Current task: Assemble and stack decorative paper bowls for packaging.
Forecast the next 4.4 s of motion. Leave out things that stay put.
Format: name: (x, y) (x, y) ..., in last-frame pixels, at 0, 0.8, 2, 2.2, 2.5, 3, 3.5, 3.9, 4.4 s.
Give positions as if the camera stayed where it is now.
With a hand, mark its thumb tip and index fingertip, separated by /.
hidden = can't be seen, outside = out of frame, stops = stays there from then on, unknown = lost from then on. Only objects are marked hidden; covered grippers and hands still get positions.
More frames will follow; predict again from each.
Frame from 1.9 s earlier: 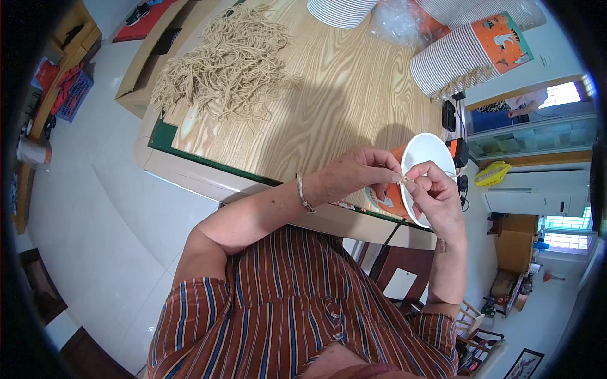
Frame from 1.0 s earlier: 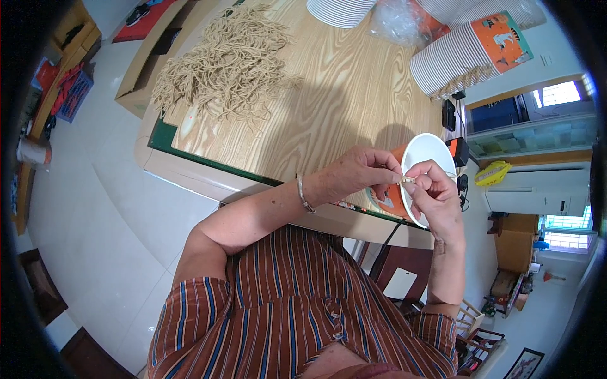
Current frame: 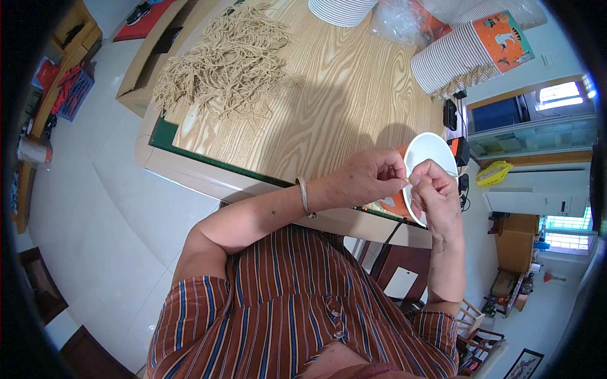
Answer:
right hand: (413, 176)/(414, 181) (416, 183)/(418, 175) (415, 189)/(417, 184) (415, 189)/(417, 180) (413, 188)/(415, 183) (417, 180)/(418, 183) (420, 182)/(420, 185) (424, 180)/(420, 175) (412, 196)/(412, 194)

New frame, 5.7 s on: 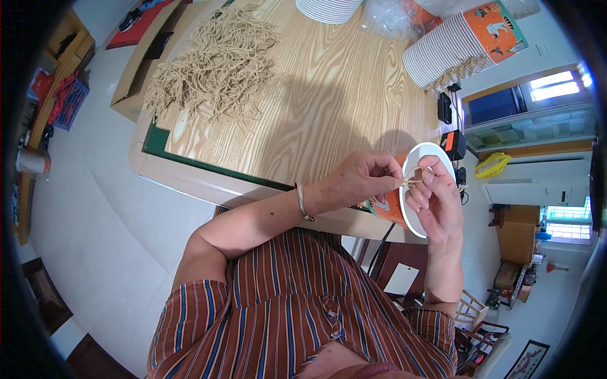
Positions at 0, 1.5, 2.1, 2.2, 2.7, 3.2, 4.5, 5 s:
piece of tan twine: (411, 181) (414, 179) (413, 178) (413, 178) (408, 175) (400, 175) (405, 178) (405, 178)
right hand: (428, 173)/(422, 165) (430, 185)/(429, 187) (415, 203)/(417, 196) (415, 204)/(416, 195) (404, 195)/(400, 184) (403, 183)/(399, 174) (402, 184)/(410, 184) (409, 181)/(409, 184)

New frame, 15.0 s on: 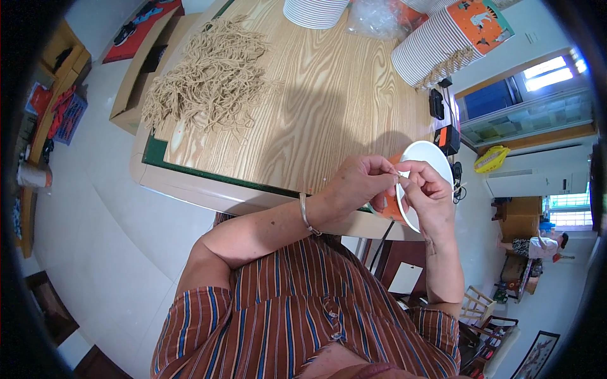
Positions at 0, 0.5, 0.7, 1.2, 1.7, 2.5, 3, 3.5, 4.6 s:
right hand: (403, 179)/(399, 166) (403, 174)/(402, 174) (403, 173)/(403, 174) (405, 172)/(405, 173) (408, 180)/(407, 174) (413, 177)/(417, 168) (410, 178)/(411, 173) (403, 174)/(409, 175) (415, 174)/(415, 180)

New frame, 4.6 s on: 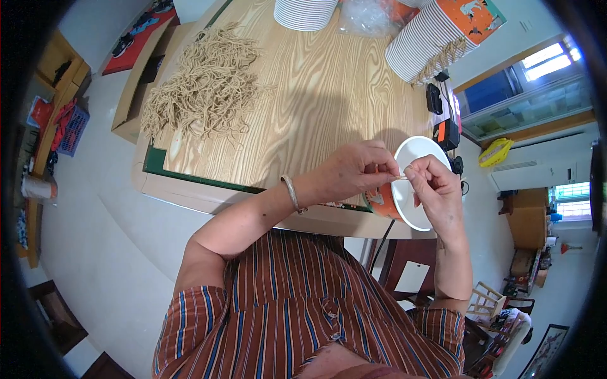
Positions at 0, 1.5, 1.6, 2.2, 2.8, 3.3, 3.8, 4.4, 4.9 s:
piece of tan twine: (402, 177) (391, 173) (393, 172) (395, 170) (400, 167) (415, 171) (419, 170) (413, 169) (414, 167)
left hand: (390, 183)/(395, 175) (381, 181)/(379, 178) (382, 182)/(380, 178) (380, 181)/(378, 174) (393, 175)/(394, 173) (391, 175)/(392, 172) (391, 175)/(393, 172) (381, 167)/(385, 165) (359, 155)/(359, 147)
right hand: (410, 171)/(410, 177) (402, 175)/(403, 172) (403, 171)/(404, 171) (407, 168)/(408, 167) (406, 170)/(404, 166) (432, 162)/(433, 145) (444, 162)/(446, 148) (436, 164)/(437, 151) (433, 159)/(432, 148)

